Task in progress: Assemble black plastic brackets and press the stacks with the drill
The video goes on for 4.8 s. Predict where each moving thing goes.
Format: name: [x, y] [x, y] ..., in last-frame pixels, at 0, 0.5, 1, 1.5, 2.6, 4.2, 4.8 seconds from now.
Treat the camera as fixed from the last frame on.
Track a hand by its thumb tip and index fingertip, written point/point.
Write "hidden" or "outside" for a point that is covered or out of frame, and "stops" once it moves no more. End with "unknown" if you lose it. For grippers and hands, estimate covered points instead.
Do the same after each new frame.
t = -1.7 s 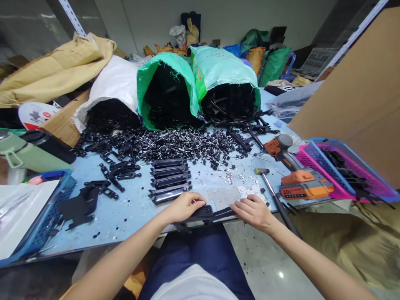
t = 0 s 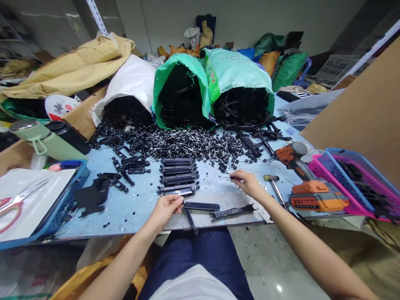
black plastic bracket: [201, 207] [204, 208] [203, 207] [208, 210] [205, 221] [161, 215] [161, 215]
left hand: [184, 198]/[183, 203] [187, 206]/[190, 201] [183, 210]/[190, 203] [218, 220]/[216, 204] [199, 212]/[193, 219] [195, 179]/[182, 164] [198, 182]/[185, 166]
right hand: [233, 179]/[230, 178] [223, 203]/[221, 204] [220, 205]/[220, 210] [225, 219]/[220, 202] [222, 232]/[228, 226] unknown

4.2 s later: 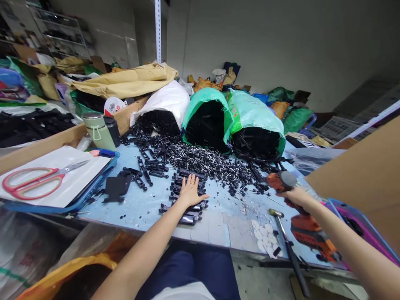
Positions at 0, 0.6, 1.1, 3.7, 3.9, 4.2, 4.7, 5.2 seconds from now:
orange and gray cordless drill: hidden hidden [196, 169] hidden [228, 175] [225, 178] [228, 188] [229, 200]
left hand: [209, 195]/[198, 178] [212, 198]/[201, 181] [213, 200]/[202, 181] [196, 189]/[196, 179] [197, 189]/[195, 179] [197, 189]/[195, 179] [204, 213]/[196, 193] [199, 225]/[195, 201]

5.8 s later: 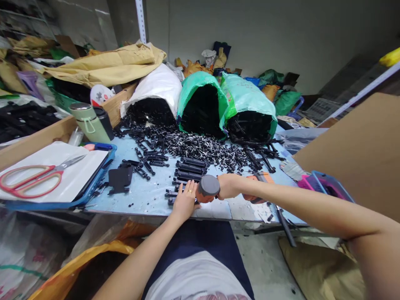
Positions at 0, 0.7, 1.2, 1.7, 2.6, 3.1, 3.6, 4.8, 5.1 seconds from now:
orange and gray cordless drill: [230, 188] [291, 182] stops
black plastic bracket: [185, 204] [185, 204] [185, 204] [185, 204] [124, 293] hidden hidden hidden hidden
stack of black plastic brackets: [189, 179] [189, 179] [189, 179] [189, 183] [129, 257] hidden hidden hidden hidden
black plastic bracket: hidden hidden hidden hidden hidden hidden hidden [195, 120] [189, 134]
left hand: [201, 204]/[199, 186] [200, 202]/[197, 186] [186, 210]/[186, 207] [184, 224]/[186, 229] [115, 282]/[136, 265] [85, 297]/outside [156, 171]/[142, 163] [171, 165]/[164, 156] [172, 163]/[164, 155]
right hand: [221, 198]/[220, 197] [277, 174]/[281, 177] [207, 165]/[204, 161] [193, 182]/[187, 166] [145, 259]/[138, 220] [142, 267]/[135, 240] [173, 227]/[169, 222] [197, 125]/[198, 123] [192, 138]/[191, 134]

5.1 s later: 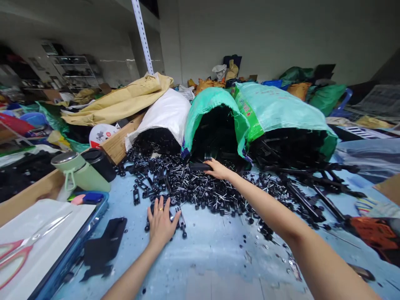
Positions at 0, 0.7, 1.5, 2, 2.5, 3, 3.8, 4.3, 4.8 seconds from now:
black plastic bracket: [200, 167] [231, 284] outside outside [213, 290] outside outside [226, 287] [224, 288]
long black plastic arm: hidden hidden hidden hidden [306, 212] [279, 280] outside outside outside
left hand: [178, 211]/[169, 199] [172, 181]/[171, 181] outside/[219, 269] [219, 293]/[223, 261] [221, 288]/[228, 271] outside/[253, 271] outside [236, 225]/[238, 222] [190, 296]/[201, 293]
right hand: [205, 171]/[204, 164] [234, 292]/[231, 261] outside/[227, 267] [250, 248]/[243, 228] [305, 206]/[307, 200] outside outside [250, 237]/[248, 229] [255, 247]/[249, 239]

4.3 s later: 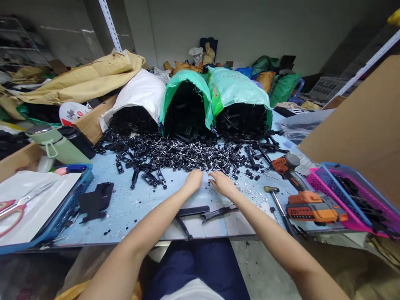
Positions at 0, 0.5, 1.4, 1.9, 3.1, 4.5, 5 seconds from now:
black plastic bracket: [193, 211] [192, 211] [200, 213] [199, 215] [180, 181] stops
black plastic bracket: hidden hidden hidden hidden hidden [194, 195] [195, 211]
left hand: [201, 175]/[203, 175] [166, 211]/[174, 211] [204, 225]/[203, 206] [204, 225]/[203, 208] [149, 168]/[141, 165] [186, 204]/[189, 191] [183, 202]/[184, 188]
right hand: [210, 180]/[209, 177] [213, 185]/[210, 183] [213, 217]/[207, 205] [215, 222]/[210, 209] [206, 139]/[213, 137] [197, 204]/[190, 189] [198, 195]/[193, 184]

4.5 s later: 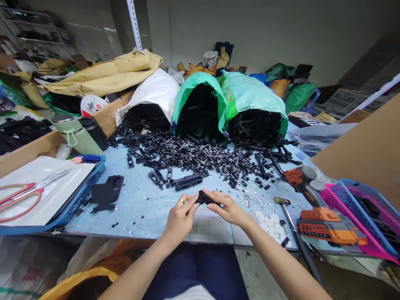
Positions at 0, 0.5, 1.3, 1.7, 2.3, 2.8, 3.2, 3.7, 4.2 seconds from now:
black plastic bracket: [206, 198] [204, 215] [189, 213] [190, 215] [191, 218] [207, 214] stops
long black plastic arm: hidden hidden [246, 198] [224, 225] [219, 224] [231, 224] stops
left hand: [197, 206]/[201, 193] [193, 204]/[194, 190] [212, 206]/[209, 192] [214, 208]/[211, 198] [209, 229]/[206, 214] [224, 185]/[228, 180] [222, 181]/[221, 180] [191, 202]/[189, 205] [190, 210]/[195, 205]
right hand: [208, 208]/[201, 191] [208, 198]/[203, 186] [237, 196]/[237, 189] [227, 236]/[220, 222] [218, 227]/[221, 223] [231, 229]/[232, 223] [236, 187]/[234, 184] [231, 197]/[231, 197] [224, 213]/[221, 215]

